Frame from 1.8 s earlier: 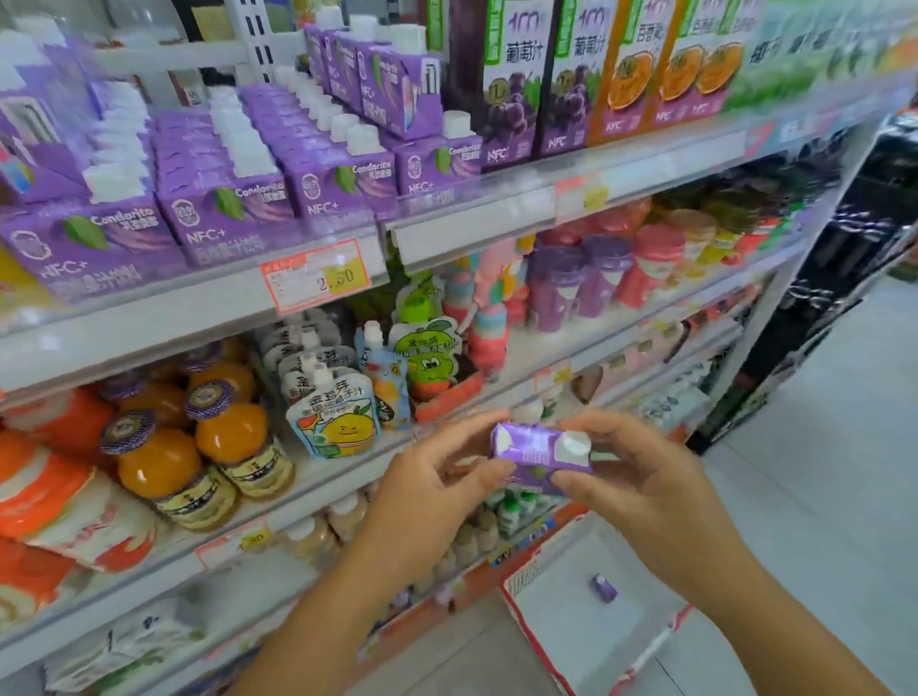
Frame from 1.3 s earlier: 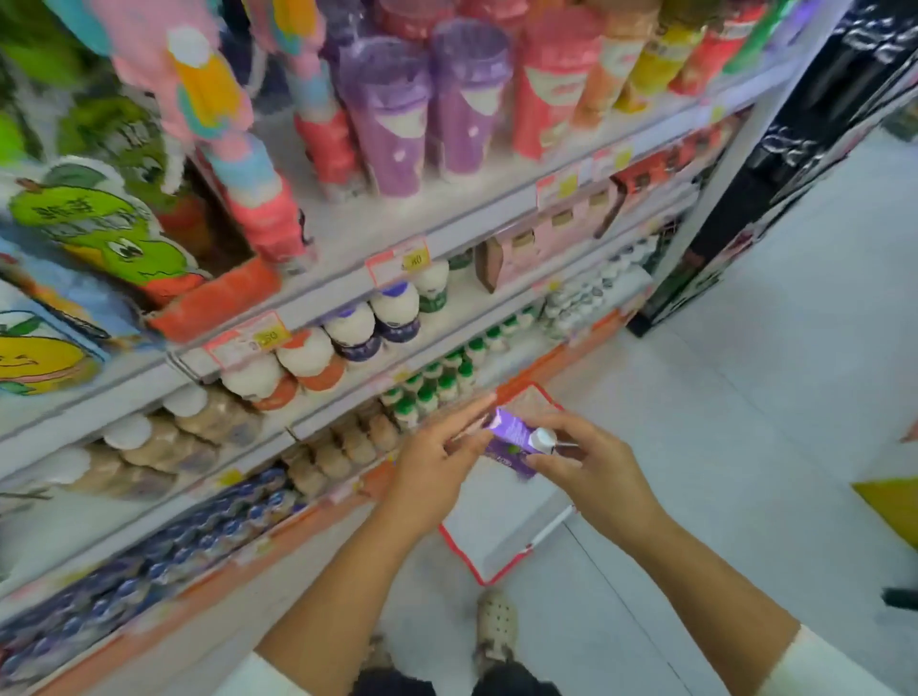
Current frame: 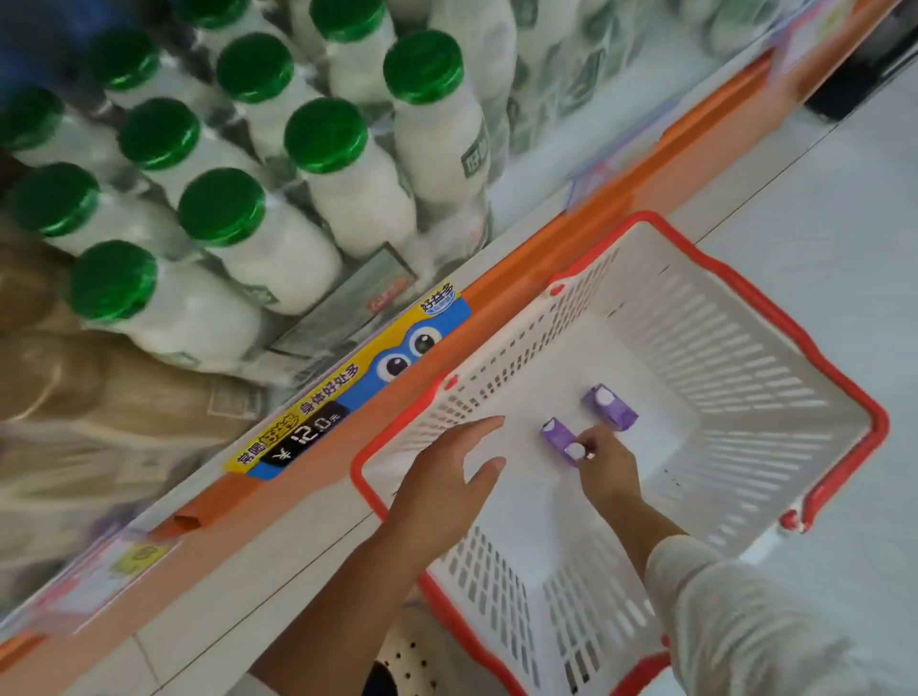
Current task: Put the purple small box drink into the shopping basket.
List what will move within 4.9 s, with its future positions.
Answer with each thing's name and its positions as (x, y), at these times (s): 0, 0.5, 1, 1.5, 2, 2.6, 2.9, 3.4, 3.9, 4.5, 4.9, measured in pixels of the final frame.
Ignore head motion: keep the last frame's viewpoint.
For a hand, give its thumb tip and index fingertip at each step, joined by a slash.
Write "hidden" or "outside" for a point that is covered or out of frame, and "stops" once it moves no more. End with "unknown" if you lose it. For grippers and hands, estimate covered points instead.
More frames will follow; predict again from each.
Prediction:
small purple drink carton: (565, 441) (570, 460) (570, 460) hidden hidden hidden hidden hidden hidden hidden hidden
left hand: (499, 455)/(504, 415) outside/(686, 596) unknown
right hand: (586, 456)/(576, 454) (756, 543)/(724, 477) unknown

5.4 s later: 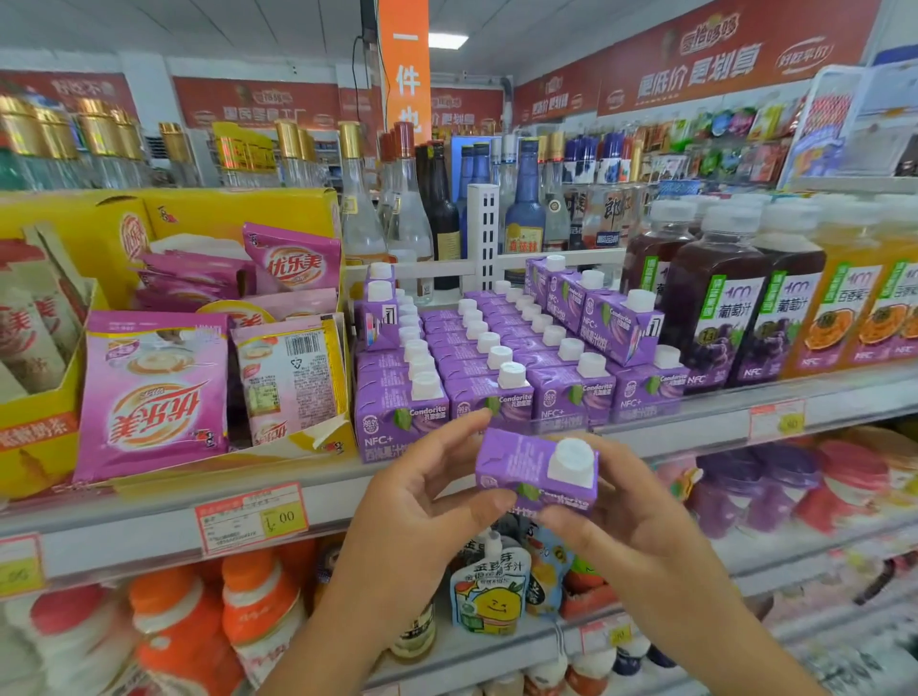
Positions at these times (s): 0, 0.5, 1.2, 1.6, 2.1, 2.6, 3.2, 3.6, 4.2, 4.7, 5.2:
small purple drink carton: (536, 471) (493, 377) (438, 291) (438, 306) hidden hidden hidden hidden hidden hidden hidden
small purple drink carton: (377, 321) (377, 321) (377, 321) (377, 321) (377, 318) (439, 319) (494, 430) (516, 449) (517, 472) (531, 473) (518, 483)
left hand: (514, 506)/(501, 421) (492, 400)/(480, 346) (390, 416)/(392, 386) (386, 417)/(391, 392) (395, 418)/(390, 388) (400, 366)/(367, 282) (455, 441)/(451, 391) (479, 481)/(484, 429) (492, 491)/(479, 429) (491, 467)/(509, 442) (492, 495)/(483, 427)
right hand: (537, 521)/(534, 450) (519, 412)/(496, 343) (454, 293)/(442, 273) (460, 295)/(447, 296) (344, 298)/(355, 286) (456, 316)/(450, 276) (522, 439)/(535, 402) (490, 501)/(532, 394) (553, 493)/(539, 435) (493, 533)/(554, 412) (549, 515)/(533, 460)

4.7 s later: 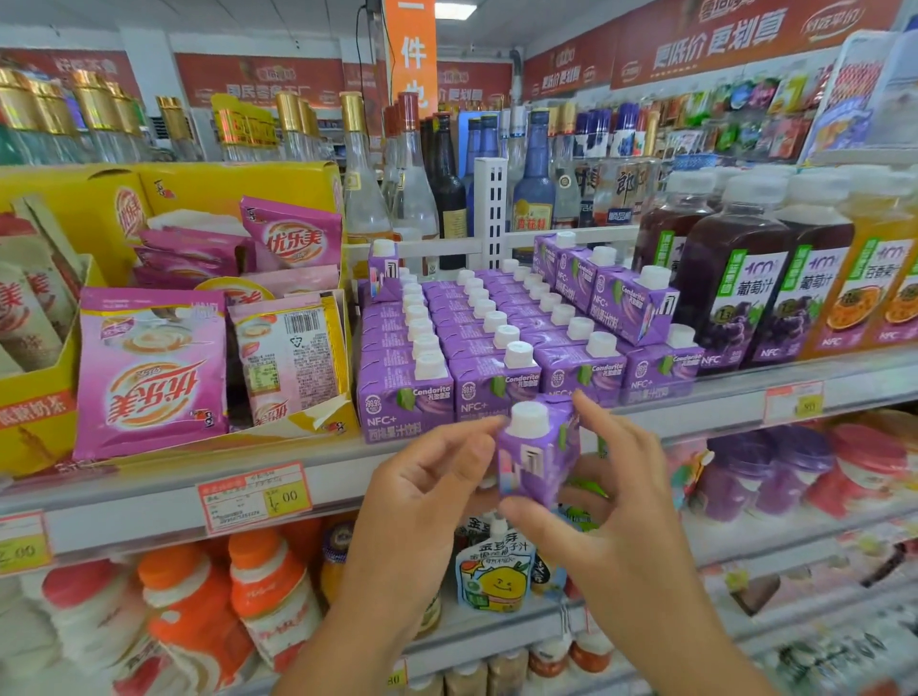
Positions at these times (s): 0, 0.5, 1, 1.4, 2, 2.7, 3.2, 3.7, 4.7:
small purple drink carton: (538, 455) (525, 465) (508, 450) (438, 273) (438, 258) (437, 275) hidden hidden hidden
small purple drink carton: (383, 274) (383, 274) (383, 274) (383, 274) (383, 274) (383, 274) (385, 274) (450, 309) (562, 428)
left hand: (497, 448)/(516, 423) (498, 477)/(489, 408) (498, 471)/(476, 397) (415, 344)/(393, 267) (380, 407)/(383, 362) (376, 403)/(383, 363) (376, 403)/(380, 360) (399, 325)/(382, 246) (528, 466)/(525, 404)
right hand: (499, 515)/(563, 392) (556, 497)/(541, 441) (555, 453)/(536, 402) (486, 252)/(462, 236) (457, 245)/(454, 237) (460, 252)/(445, 252) (359, 283)/(360, 250) (475, 336)/(432, 257) (527, 493)/(583, 418)

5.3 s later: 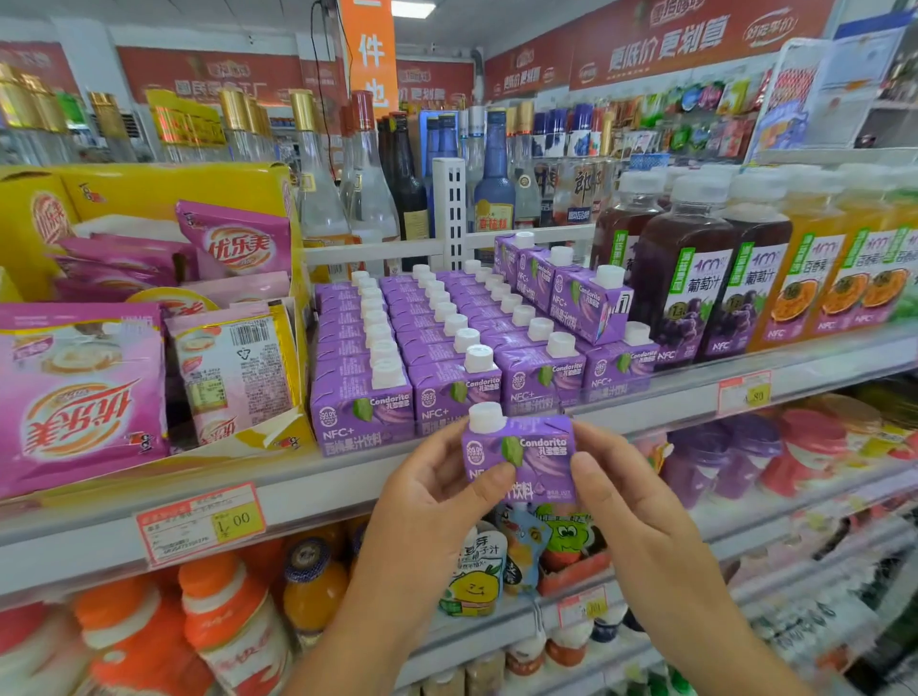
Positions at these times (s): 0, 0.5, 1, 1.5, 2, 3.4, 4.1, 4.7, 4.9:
small purple drink carton: (519, 458) (538, 456) (539, 474) (547, 477) (539, 315) (521, 314) stops
small purple drink carton: (363, 416) (363, 416) (363, 416) (363, 416) (363, 416) (352, 398) (430, 469) (474, 500) (460, 515)
left hand: (520, 478)/(504, 419) (511, 479)/(524, 435) (530, 492)/(509, 421) (521, 500)/(519, 431) (385, 385)/(382, 334) (297, 450)/(303, 398) (404, 488)/(408, 427) (447, 503)/(454, 456) (456, 522)/(470, 479)
right hand: (572, 467)/(542, 423) (530, 492)/(563, 434) (596, 501)/(548, 440) (578, 495)/(573, 442) (552, 319)/(551, 267) (359, 406)/(358, 366) (464, 478)/(485, 417) (431, 549)/(493, 477) (497, 521)/(463, 496)

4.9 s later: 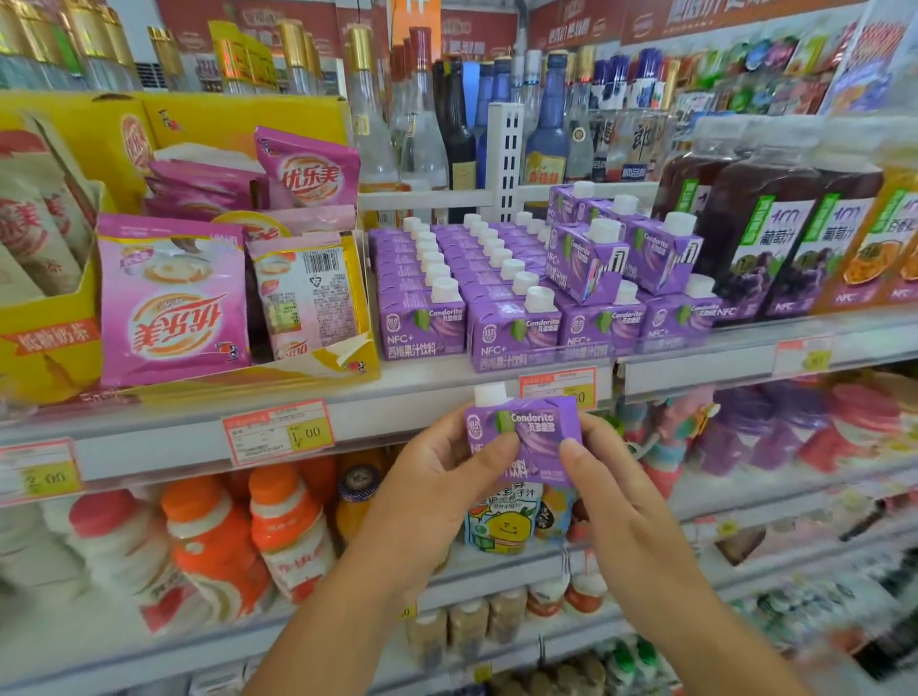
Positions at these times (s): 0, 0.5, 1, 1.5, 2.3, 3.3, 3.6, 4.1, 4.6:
small purple drink carton: (524, 438) (519, 453) (533, 470) (521, 467) (420, 321) (426, 343) stops
small purple drink carton: (423, 324) (423, 324) (423, 324) (423, 324) (423, 324) (425, 276) (439, 319) (493, 439) (515, 452)
left hand: (519, 443)/(529, 411) (485, 467)/(492, 419) (521, 469)/(518, 423) (507, 503)/(495, 429) (340, 377)/(325, 334) (335, 375)/(333, 336) (417, 348)/(386, 253) (460, 449)/(475, 410) (470, 474)/(501, 433)
right hand: (561, 444)/(529, 419) (560, 460)/(567, 426) (538, 476)/(518, 441) (564, 508)/(551, 449) (441, 314)/(420, 265) (449, 246)/(427, 240) (495, 276)/(452, 259) (527, 440)/(543, 408) (466, 515)/(530, 417)

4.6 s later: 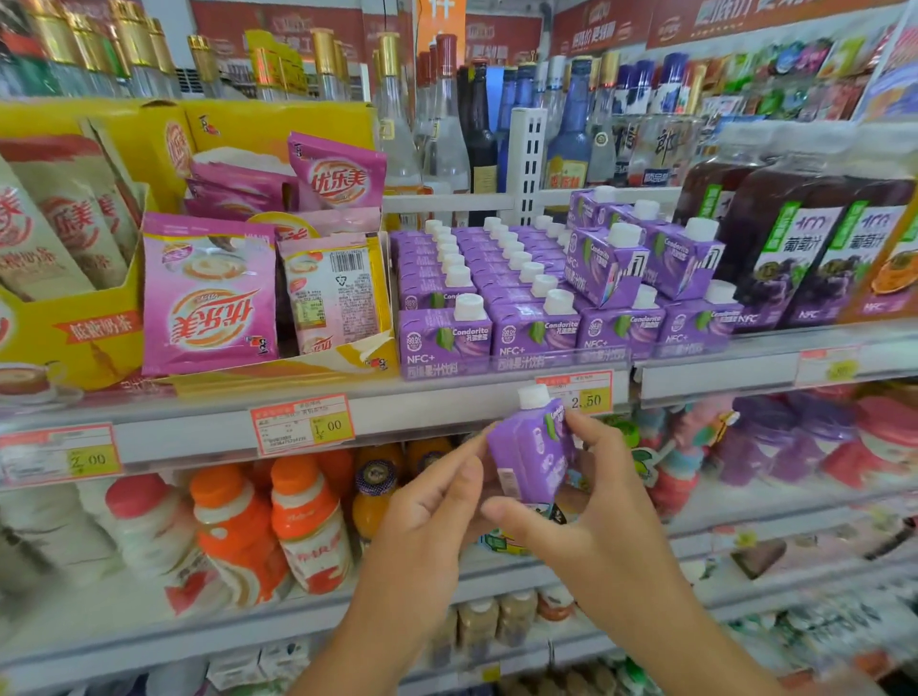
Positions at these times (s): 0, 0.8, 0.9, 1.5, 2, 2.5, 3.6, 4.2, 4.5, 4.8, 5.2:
small purple drink carton: (531, 451) (540, 465) (541, 463) (537, 495) (545, 479) (490, 233) (437, 304) stops
small purple drink carton: (436, 294) (436, 294) (436, 294) (436, 294) (436, 294) (436, 294) (436, 272) (512, 422) (545, 467) (555, 475) (576, 477)
left hand: (487, 470)/(518, 432) (503, 494)/(505, 448) (509, 496)/(507, 452) (521, 504)/(520, 440) (534, 510)/(532, 444) (409, 336)/(398, 274) (378, 361)/(377, 331) (516, 415)/(502, 383) (519, 471)/(528, 440) (530, 482)/(540, 448) (535, 485)/(566, 458)
right hand: (482, 509)/(546, 417) (578, 465)/(567, 432) (542, 474)/(569, 429) (602, 510)/(552, 448) (576, 504)/(572, 442) (534, 221)/(516, 187) (446, 256)/(439, 254) (544, 388)/(525, 365) (568, 478)/(573, 424) (578, 488)/(580, 430) (534, 540)/(593, 424)

